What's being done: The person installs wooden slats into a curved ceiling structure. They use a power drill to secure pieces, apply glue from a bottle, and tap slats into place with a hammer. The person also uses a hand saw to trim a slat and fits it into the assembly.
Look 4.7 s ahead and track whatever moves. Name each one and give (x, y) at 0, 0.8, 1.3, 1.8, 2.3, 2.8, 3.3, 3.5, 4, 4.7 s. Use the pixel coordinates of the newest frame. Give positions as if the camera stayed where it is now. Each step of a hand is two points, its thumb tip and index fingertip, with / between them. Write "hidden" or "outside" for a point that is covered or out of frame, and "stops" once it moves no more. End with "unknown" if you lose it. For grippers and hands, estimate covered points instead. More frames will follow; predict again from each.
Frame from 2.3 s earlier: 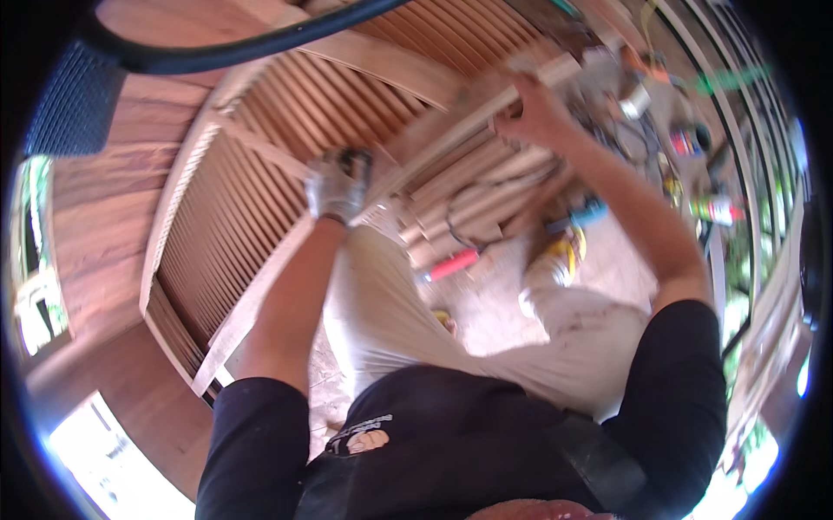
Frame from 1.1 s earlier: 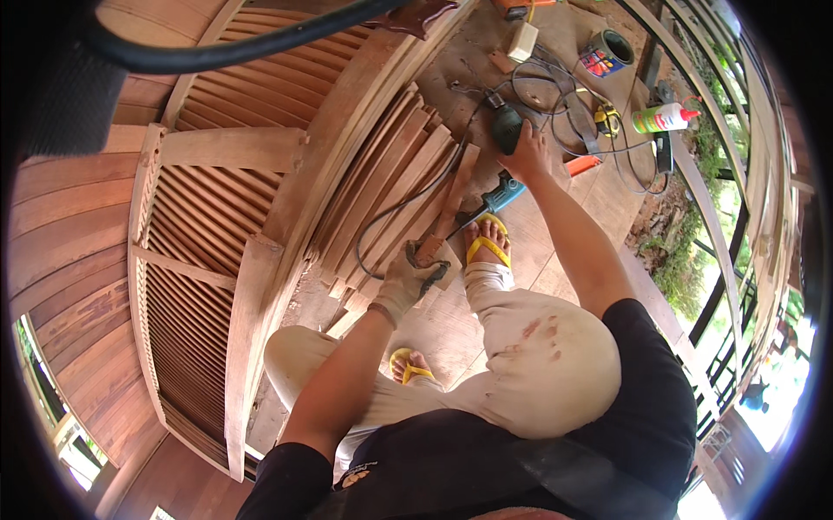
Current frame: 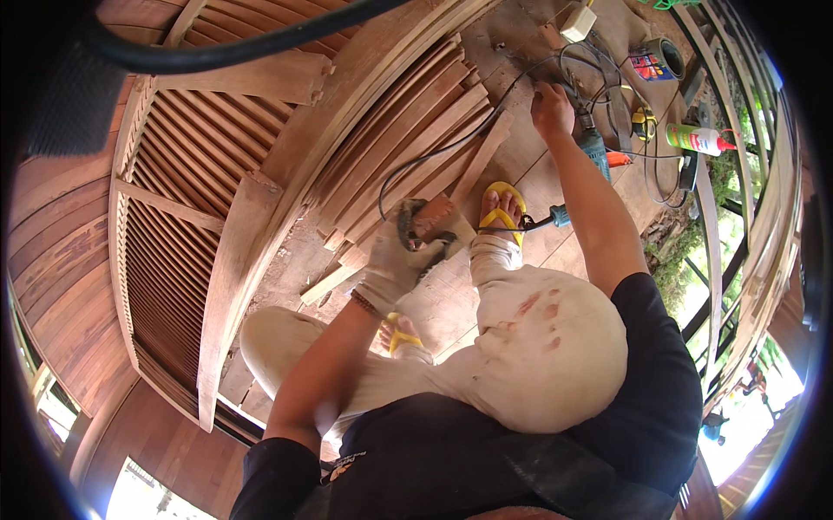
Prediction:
small wooden block: (440, 221) (430, 215) (432, 190) (543, 157) (550, 160) (539, 140) (539, 140) (539, 140) (556, 154) (566, 164)
hatchet with green handle: outside outside outside outside outside outside (520, 41) (552, 108) (585, 219) (571, 211)
left hand: (445, 245)/(431, 206) (429, 233)/(415, 201) (432, 208)/(423, 181) (522, 170)/(524, 137) (542, 173)/(549, 151) (459, 163)/(459, 152) (397, 183)/(396, 172) (439, 162)/(445, 150) (528, 138)/(535, 133) (536, 149)/(544, 142)
right hand: (536, 93)/(535, 83) (549, 77)/(547, 68) (541, 87)/(541, 78) (571, 166)/(570, 162) (553, 168)/(557, 161) (509, 28)/(513, 22) outside outside (570, 231)/(580, 219) (560, 223)/(574, 212)

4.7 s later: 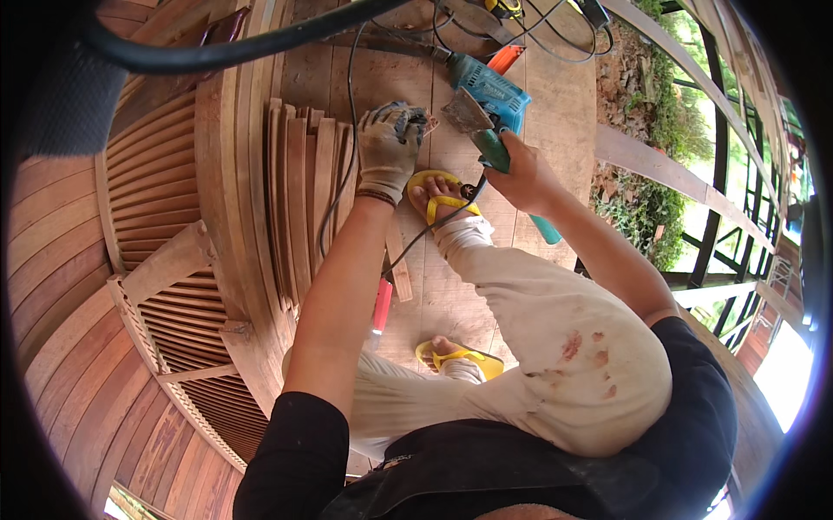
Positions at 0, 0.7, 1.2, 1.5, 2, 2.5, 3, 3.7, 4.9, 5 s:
hatchet with green handle: (493, 149) (478, 138) (469, 133) (467, 133) (487, 130) (485, 140) (477, 139) (490, 126) (473, 143) (474, 143)
left hand: (414, 124)/(417, 112) (421, 124)/(421, 114) (420, 126)/(422, 116) (419, 123)/(420, 113) (421, 124)/(424, 109) (426, 124)/(426, 111) (425, 119)/(423, 112) (432, 116)/(436, 98) (426, 127)/(426, 118) (427, 126)/(427, 117)
right hand: (490, 171)/(497, 147) (471, 158)/(482, 135) (469, 150)/(479, 127) (468, 149)/(474, 124) (475, 150)/(484, 134) (479, 161)/(486, 145) (473, 158)/(485, 138) (483, 149)/(492, 137) (476, 160)/(486, 138) (478, 159)/(487, 138)

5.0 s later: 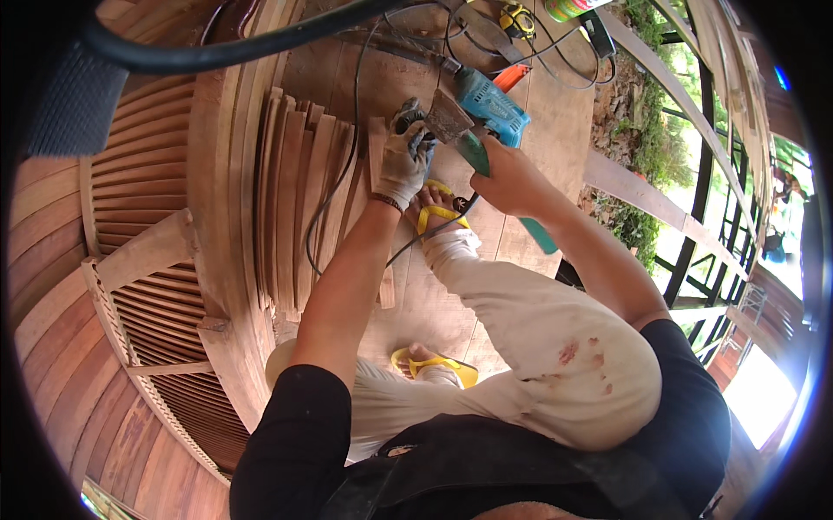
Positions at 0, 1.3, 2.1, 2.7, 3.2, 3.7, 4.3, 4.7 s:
small wooden block: (428, 136) (430, 129) (425, 125) (427, 131) (420, 137) (422, 145) (421, 153) (426, 154)
hatchet with green handle: (475, 153) (491, 137) (473, 127) (486, 114) (478, 142) (464, 151) (459, 137) (459, 134)
left hand: (426, 131)/(428, 122) (429, 138)/(421, 104) (429, 138)/(413, 111) (438, 139)/(410, 117) (414, 132)/(393, 129) (412, 136)/(388, 137) (407, 136)/(393, 148) (407, 136)/(396, 152)
right hand: (477, 170)/(488, 149) (487, 162)/(492, 144) (476, 155)/(482, 131) (484, 135)/(489, 111) (471, 157)/(477, 135) (460, 167)/(470, 150) (468, 153)/(477, 135) (468, 145)/(476, 126)

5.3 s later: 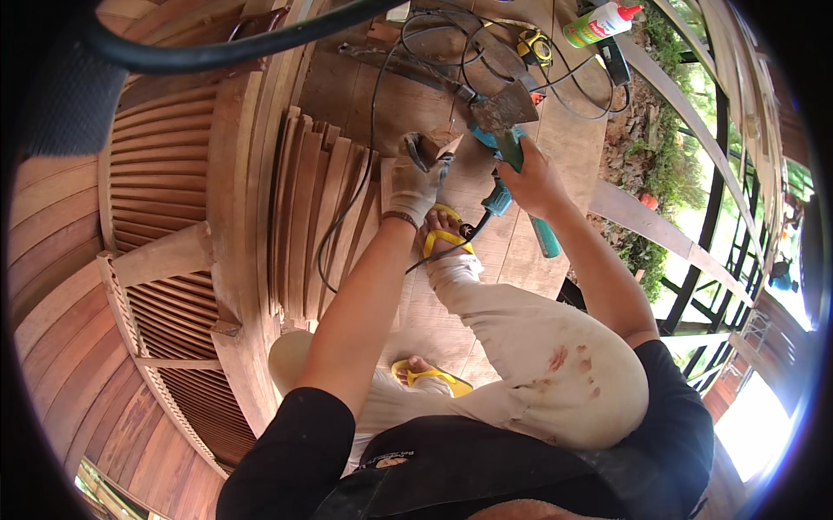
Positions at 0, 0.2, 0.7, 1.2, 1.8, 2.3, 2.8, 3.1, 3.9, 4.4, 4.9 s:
small wooden block: (441, 144) (428, 152) (425, 159) (434, 159) (437, 155) (438, 175) (437, 177) (435, 172) (439, 148) (426, 166) (426, 166)
hatchet with green handle: (512, 149) (501, 159) (475, 170) (471, 159) (490, 165) (488, 183) (474, 167) (475, 150) (543, 196) (537, 212) (537, 212)
small metal nail: (449, 129) (435, 144) hidden hidden (443, 148) hidden hidden hidden (446, 140) hidden hidden
left hand: (447, 157)/(422, 136) (435, 163)/(416, 139) (431, 167)/(416, 143) (431, 165)/(418, 144) (446, 168)/(421, 139) (429, 164)/(435, 167) (419, 165)/(416, 181) (416, 164)/(415, 179) (441, 163)/(420, 146) (273, 257)/(256, 236) (214, 355)/(205, 348)
right hand: (502, 164)/(515, 152) (493, 174)/(504, 156) (479, 184)/(489, 159) (485, 174)/(492, 151) (490, 182)/(501, 159) (481, 195)/(494, 177) (470, 177)/(484, 160) (467, 172)/(481, 152) (529, 198)/(534, 199) (560, 192)/(564, 181) (407, 306)/(383, 304)

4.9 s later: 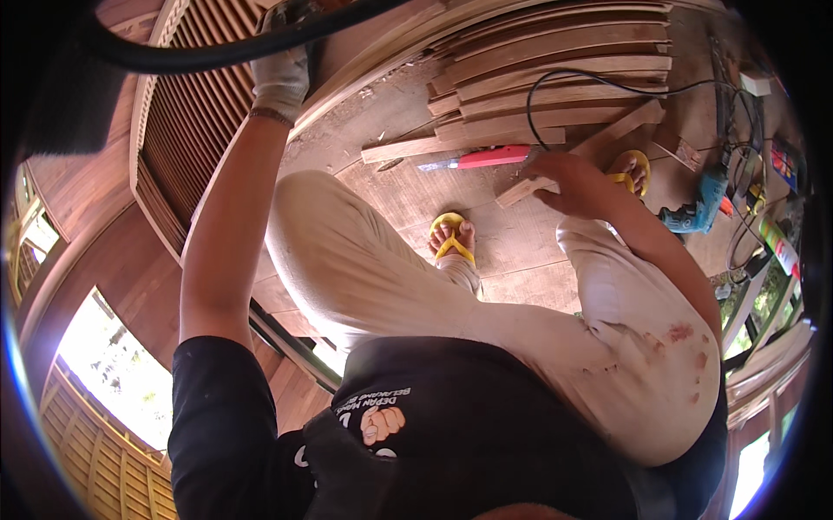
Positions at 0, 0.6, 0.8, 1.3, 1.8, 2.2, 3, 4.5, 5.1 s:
long wooden slat: hidden hidden (550, 81) (550, 81) (551, 103) (537, 125) (582, 104) (557, 107) (516, 104)
left hand: (292, 22)/(289, 7) (303, 34)/(298, 17) (298, 32)/(298, 20) (290, 33)/(288, 24) (282, 39)/(284, 30) (285, 34)/(287, 23) (289, 17)/(290, 21) (283, 29)/(283, 23) (292, 28)/(294, 16)
right hand: (546, 194)/(528, 167) (634, 66)/(649, 55) (634, 47)/(655, 42) (624, 24)/(655, 26) (584, 100)/(603, 75) (571, 155)/(573, 132) (648, 89)/(681, 83) (599, 141)/(604, 109) (592, 97)/(581, 73)

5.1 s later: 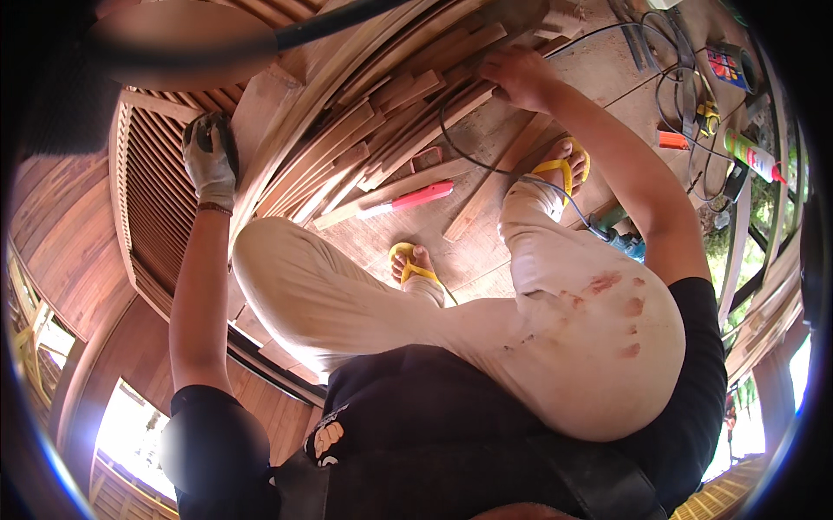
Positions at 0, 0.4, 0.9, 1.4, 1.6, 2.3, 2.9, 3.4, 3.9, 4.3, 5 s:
small wooden block: (562, 21) (562, 21) (562, 21) (555, 9) (583, 78) (622, 100) (622, 100) (622, 100) hidden hidden hidden
long wooden slat: (427, 122) (418, 106) (413, 128) (449, 126) (449, 126) (449, 126) (449, 126) (448, 135) (483, 65) (488, 57) (488, 57)
left hand: (215, 126)/(214, 113) (220, 124)/(215, 114) (224, 128)/(215, 118) (221, 128)/(219, 118) (216, 131)/(216, 122) (211, 118)/(214, 120) (210, 128)/(212, 126) (217, 126)/(216, 118) (222, 126)/(217, 115) (232, 121)/(222, 114) (230, 120)/(218, 114)
right hand: (496, 88)/(478, 69) (515, 95)/(499, 78) (487, 126)/(476, 102) (531, 22)/(566, 20) (550, 84)/(588, 77) (637, 75)/(644, 64) (669, 96)/(673, 92) (506, 142)/(495, 113) (537, 17)/(528, 2) outside outside

